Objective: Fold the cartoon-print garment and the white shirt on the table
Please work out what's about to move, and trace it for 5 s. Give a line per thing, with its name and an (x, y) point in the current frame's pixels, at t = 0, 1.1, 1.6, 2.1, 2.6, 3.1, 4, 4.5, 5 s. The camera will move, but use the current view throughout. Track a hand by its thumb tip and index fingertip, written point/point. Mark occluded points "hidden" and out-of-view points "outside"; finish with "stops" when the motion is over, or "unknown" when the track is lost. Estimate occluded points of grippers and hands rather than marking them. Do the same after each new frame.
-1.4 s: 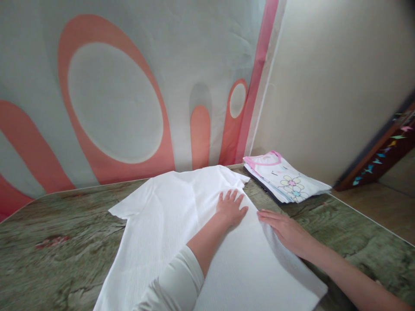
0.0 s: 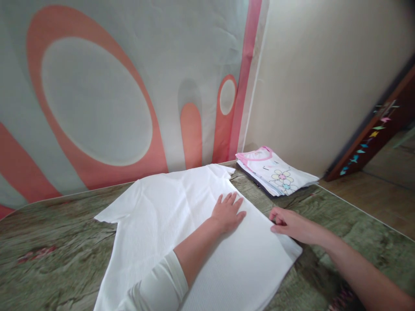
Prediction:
white T-shirt: (191, 233) (191, 228) (193, 233) (194, 234) (193, 240) (194, 235) (201, 229) (202, 231) (194, 232)
left hand: (246, 211)/(243, 199) (246, 210)/(244, 199) (220, 198)/(214, 188) (220, 199)/(215, 189) (200, 226)/(197, 208) (201, 238)/(202, 219) unknown
right hand: (274, 228)/(274, 224) (256, 227)/(247, 212) (262, 228)/(254, 218) (259, 225)/(252, 216) (259, 244)/(249, 221) (257, 244)/(245, 227) (240, 181)/(237, 178) (243, 187)/(236, 190) (176, 202)/(174, 193)

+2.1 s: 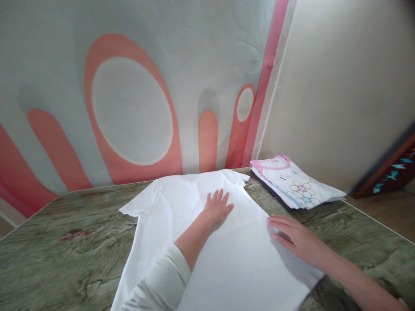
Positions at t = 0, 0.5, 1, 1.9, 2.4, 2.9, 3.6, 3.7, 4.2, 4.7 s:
left hand: (233, 204)/(229, 194) (214, 229)/(211, 211) (215, 241)/(216, 223) unknown
right hand: (275, 236)/(267, 226) (274, 256)/(264, 231) (273, 256)/(260, 236) (254, 188)/(252, 185) (258, 195)/(251, 197) (191, 203)/(189, 194) (166, 193)/(170, 184) (165, 193)/(170, 184) (157, 217)/(153, 210) (131, 266)/(126, 251)

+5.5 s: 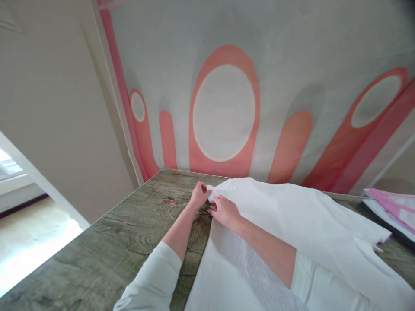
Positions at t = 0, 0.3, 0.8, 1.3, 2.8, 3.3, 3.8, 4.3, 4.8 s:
white T-shirt: (289, 249) (288, 248) (286, 248) (286, 247) (279, 251) (272, 250) (267, 246) stops
left hand: (210, 191)/(206, 189) (209, 190)/(208, 188) (205, 193)/(206, 186) (204, 192)/(208, 190) (247, 217)/(244, 203) (238, 216)/(239, 203) (339, 253)/(331, 231) (371, 261)/(363, 243) (360, 247)/(333, 223)
right hand: (212, 210)/(213, 207) (215, 207)/(214, 209) (211, 209)/(210, 209) (228, 194)/(230, 186) (306, 199)/(305, 192) (352, 214)/(350, 207) (352, 213)/(353, 215) (361, 208)/(356, 204) (357, 212)/(356, 203)

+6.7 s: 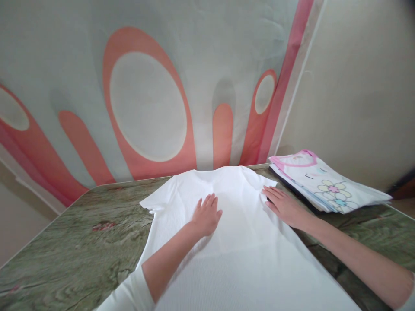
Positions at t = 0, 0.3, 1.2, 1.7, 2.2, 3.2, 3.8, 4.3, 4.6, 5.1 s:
white T-shirt: (222, 230) (222, 233) (225, 229) (224, 236) (224, 241) (222, 233) (221, 195) (222, 200) stops
left hand: (221, 210)/(219, 198) (222, 228)/(219, 210) unknown
right hand: (266, 204)/(261, 193) (259, 224)/(253, 207) (267, 225)/(262, 209) (254, 226)/(246, 206) (263, 235)/(256, 212) (259, 234)/(252, 215) (255, 190)/(253, 184) (265, 254)/(258, 252) (265, 255)/(258, 254) (269, 250)/(255, 247)

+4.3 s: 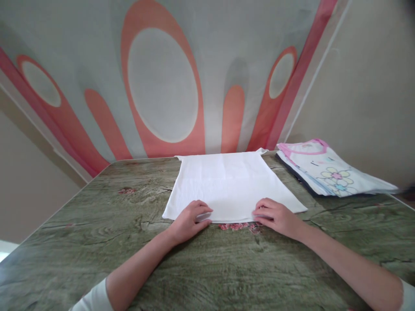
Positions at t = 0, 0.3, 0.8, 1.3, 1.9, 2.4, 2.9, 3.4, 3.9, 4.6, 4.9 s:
left hand: (210, 221)/(214, 213) (211, 222)/(213, 219) (208, 221)/(211, 221) (208, 224)/(211, 226) (255, 227)/(258, 222) (257, 223)/(263, 222) (257, 224)/(262, 224) (256, 223)/(263, 223) (256, 223)/(264, 222) (233, 225)/(238, 217) (200, 225)/(205, 221)
right hand: (259, 219)/(253, 218) (258, 219)/(253, 220) (263, 217)/(251, 214) (262, 223)/(252, 223) (274, 222)/(259, 222) (293, 215)/(286, 214) (296, 216)/(292, 217) (311, 212)/(301, 210) (311, 208)/(303, 209) (281, 222)/(265, 219) (273, 224)/(263, 223)

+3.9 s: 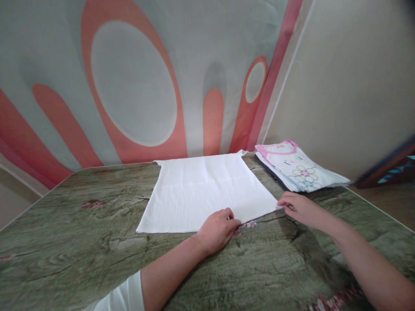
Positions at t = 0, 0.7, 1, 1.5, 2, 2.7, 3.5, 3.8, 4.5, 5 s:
left hand: (236, 228)/(243, 225) (213, 233)/(218, 224) (178, 237)/(184, 231) (178, 234)/(183, 233) (178, 236)/(179, 238) (148, 243)/(158, 231) (139, 233)/(139, 218) (137, 232)/(138, 217) (130, 239)/(142, 237) (148, 240)/(153, 232)
right hand: (286, 206)/(279, 208) (259, 223)/(244, 223) (252, 227)/(243, 227) (213, 228)/(212, 233) (213, 233)/(212, 236) (215, 236)/(206, 241) (214, 237)/(207, 242) stops

